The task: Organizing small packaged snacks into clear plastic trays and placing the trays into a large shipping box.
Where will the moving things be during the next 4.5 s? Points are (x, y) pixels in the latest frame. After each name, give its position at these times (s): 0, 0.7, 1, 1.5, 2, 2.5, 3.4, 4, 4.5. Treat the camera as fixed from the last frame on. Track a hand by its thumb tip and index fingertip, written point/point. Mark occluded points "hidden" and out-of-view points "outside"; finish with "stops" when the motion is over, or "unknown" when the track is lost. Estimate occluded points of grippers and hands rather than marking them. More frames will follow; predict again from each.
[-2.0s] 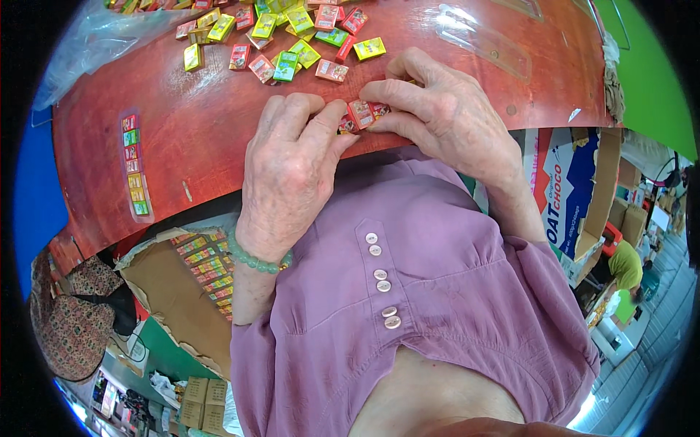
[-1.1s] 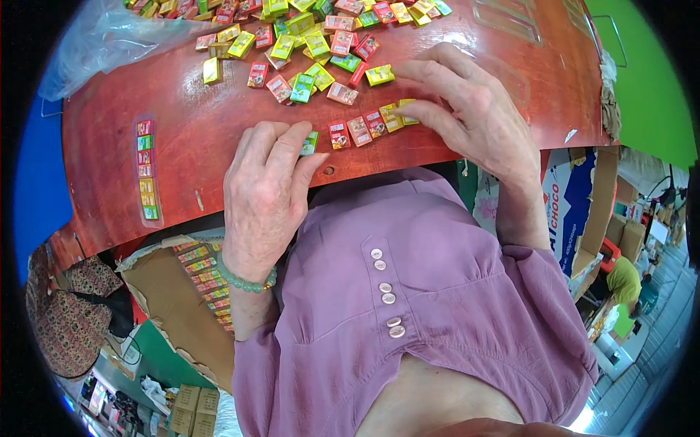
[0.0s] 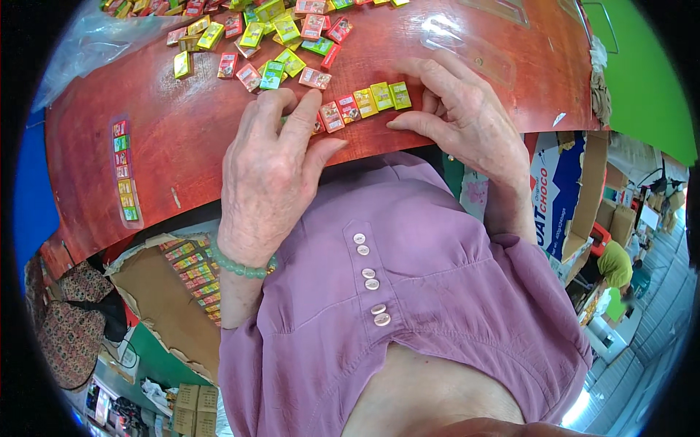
clear plastic tray: (475, 50) (475, 50) (475, 50) (475, 50) (465, 52) (482, 52) (206, 69) (125, 175) (125, 175)
row of small colorful snack boxes: (348, 110) (365, 118) (476, 62) (476, 55) (466, 52) (484, 54) (203, 69) (123, 179) (123, 179)
left hand: (327, 139)/(315, 97) (337, 136)/(345, 101) (445, 69)/(455, 43) (447, 64)/(454, 32) (422, 87)/(436, 41) (456, 64)/(454, 41) (206, 126)/(177, 89) (175, 153)/(139, 133) (300, 118)/(309, 77)
right hand: (399, 115)/(392, 74) (391, 135)/(387, 105) (474, 82)/(485, 60) (477, 75)/(487, 49) (471, 101)/(485, 67) (487, 99)/(498, 59) (489, 82)/(488, 50) (359, 52)/(326, 30) (389, 98)/(377, 79)

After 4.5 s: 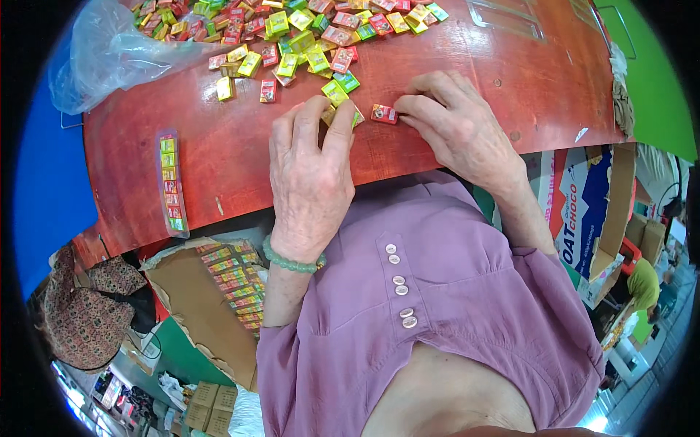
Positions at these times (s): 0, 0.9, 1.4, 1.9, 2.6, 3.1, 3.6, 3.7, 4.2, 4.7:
row of small colorful snack boxes: hidden (351, 115) (348, 117) (350, 133) (354, 132) (347, 121) (351, 124) (351, 124) (351, 124) (358, 121)
left hand: (335, 140)/(341, 103) (312, 146)/(294, 104) (315, 154)/(305, 120) (318, 160)/(308, 132) (304, 144)/(296, 115) (329, 147)/(321, 118) (339, 152)/(326, 117) (340, 153)/(326, 118) (320, 158)/(305, 131) (340, 157)/(324, 114)
right hand: (415, 121)/(403, 103) (400, 130)/(380, 104) (377, 122)/(366, 94) (367, 136)/(359, 113) (372, 141)/(359, 121) (359, 134)/(354, 100) (365, 100)/(362, 75) (357, 98)/(350, 76) (361, 92)/(353, 78) (415, 107)/(408, 95)

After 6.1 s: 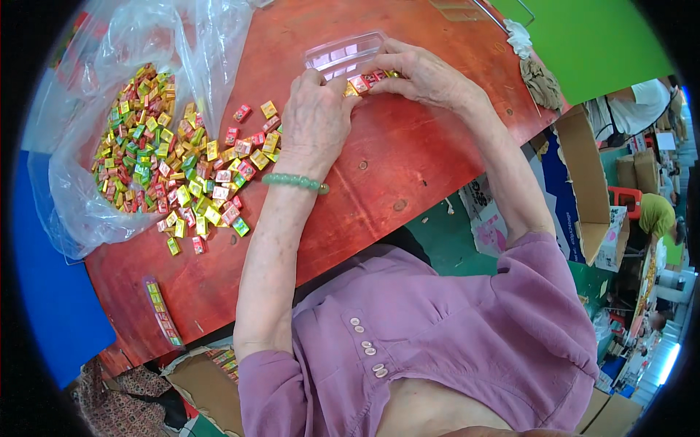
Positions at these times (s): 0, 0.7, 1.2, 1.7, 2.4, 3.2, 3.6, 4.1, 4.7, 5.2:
clear plastic tray: (355, 79) (355, 79) (361, 95) (247, 189) (157, 298) (150, 304) (153, 312) stops
clear plastic tray: (348, 61) (348, 61) (348, 61) (348, 61) (348, 61) (342, 76) (365, 106) (371, 166) stops
row of small colorful snack boxes: (359, 83) (361, 93) (367, 93) (252, 184) (158, 297) (150, 304) (152, 312) stops
left hand: (354, 101)/(341, 88) (350, 110)/(335, 97) (372, 124)/(357, 86) (371, 162)/(367, 149) (171, 322)/(154, 311) (164, 316)/(138, 313) (218, 268)/(188, 249) (253, 231)/(243, 211) (260, 253)/(243, 232) (263, 260)/(236, 243)
right hand: (373, 86)/(365, 70) (380, 98)/(374, 79) (387, 116)/(381, 87) (405, 149)/(386, 128) (326, 236)/(311, 217) (348, 88)/(344, 61) (366, 116)/(364, 81) (267, 169)/(250, 151) (294, 232)/(280, 208) (301, 240)/(302, 213)

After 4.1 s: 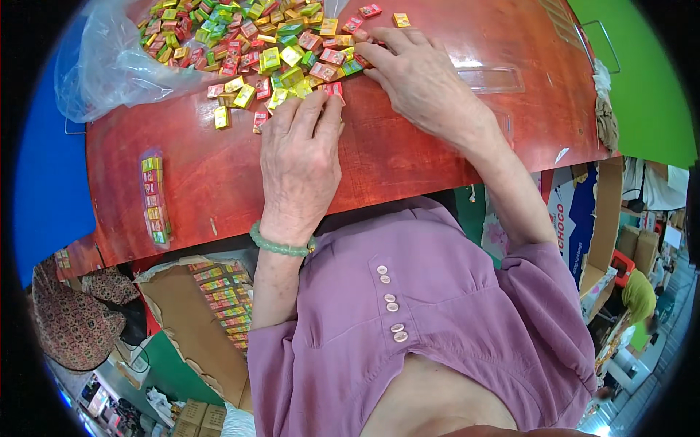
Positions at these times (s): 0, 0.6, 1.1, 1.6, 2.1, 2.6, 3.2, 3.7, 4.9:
left hand: (332, 127)/(336, 100) (331, 155)/(329, 121) (328, 164)/(308, 134) (334, 152)/(324, 125) (305, 170)/(293, 141) (296, 171)/(285, 143) (302, 175)/(273, 163) (315, 163)/(295, 127) (317, 161)/(308, 139)
right hand: (374, 71)/(362, 47) (386, 143)/(387, 111) (383, 156)/(398, 128) (375, 111)/(375, 95) (332, 108)/(324, 89) (312, 147)/(310, 127) (311, 139)/(310, 128) (356, 182)/(352, 154) (363, 124)/(345, 111)

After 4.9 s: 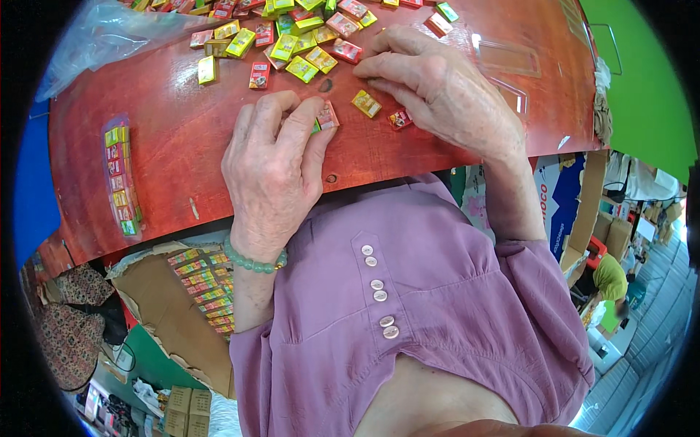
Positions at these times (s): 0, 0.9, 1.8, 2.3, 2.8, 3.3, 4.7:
row of small colorful snack boxes: (325, 116) (331, 121) (335, 121) (339, 118) (348, 113) (341, 123) (346, 126)
left hand: (322, 128)/(316, 101) (329, 133)/(323, 108) (332, 140)/(325, 85) (317, 146)/(313, 96) (330, 139)/(323, 104) (326, 142)/(325, 112) (334, 142)/(342, 106)
right hand: (380, 89)/(361, 71) (418, 122)/(404, 76) (398, 112)/(364, 72) (380, 118)/(366, 86) (388, 118)/(364, 84) (362, 135)/(355, 104) (376, 143)/(373, 115)

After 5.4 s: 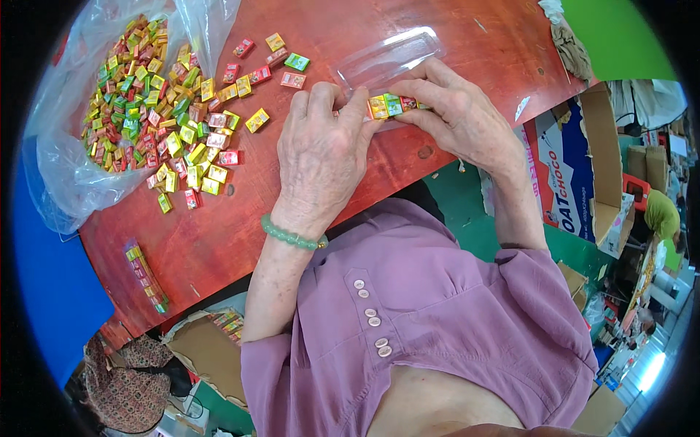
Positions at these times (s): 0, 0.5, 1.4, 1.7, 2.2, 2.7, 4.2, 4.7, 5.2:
clear plastic tray: (389, 107) (379, 114) (386, 110) (366, 115) (275, 202) (206, 285) (138, 295) stops
row of small colorful snack boxes: (380, 107) (375, 113) (380, 113) (357, 120) (261, 215) (198, 295) (136, 295) stops
left hand: (370, 124)/(362, 92) (358, 161)/(338, 108) (387, 161)/(360, 94) (392, 159)/(365, 99) (363, 173)/(352, 155) (238, 268)/(206, 251) (189, 224)/(159, 208) (217, 204)/(205, 182) (248, 222)/(235, 208)
right hand: (405, 116)/(392, 91) (404, 141)/(402, 90) unknown

